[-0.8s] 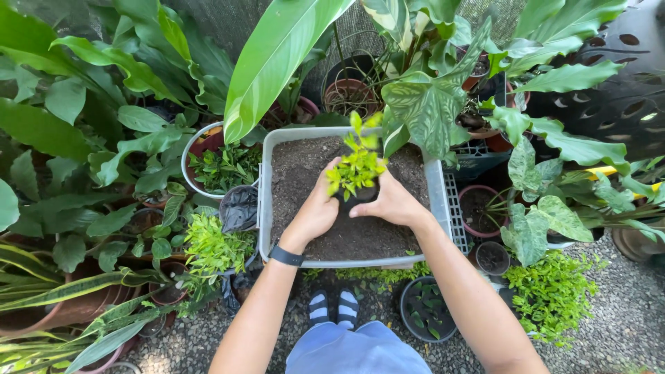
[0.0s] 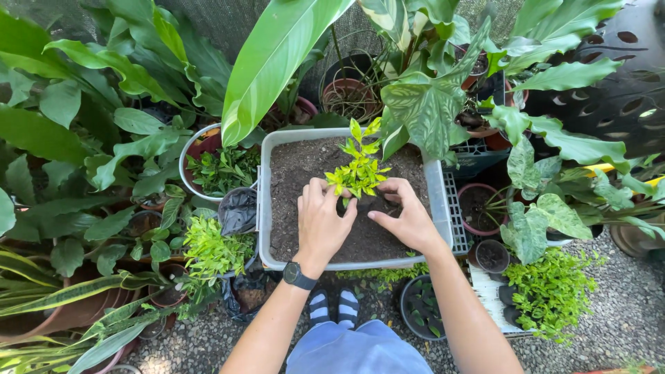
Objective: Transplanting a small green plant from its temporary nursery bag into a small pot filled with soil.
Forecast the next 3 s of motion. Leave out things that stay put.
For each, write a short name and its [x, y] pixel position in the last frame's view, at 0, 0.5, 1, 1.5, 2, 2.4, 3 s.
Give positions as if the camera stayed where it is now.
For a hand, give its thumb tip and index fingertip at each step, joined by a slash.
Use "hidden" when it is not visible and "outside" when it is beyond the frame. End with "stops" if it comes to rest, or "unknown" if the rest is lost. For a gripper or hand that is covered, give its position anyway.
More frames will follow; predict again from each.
left hand: [355, 203]/[345, 197] [317, 208]/[313, 202] [340, 202]/[341, 167] [339, 202]/[346, 166] [327, 198]/[333, 165] [331, 187]/[323, 189] [337, 188]/[332, 185]
right hand: [372, 215]/[381, 186] [368, 218]/[381, 171] [345, 208]/[367, 163] [344, 217]/[361, 162] [375, 212]/[383, 155] [380, 187]/[385, 189] [376, 190]/[381, 194]

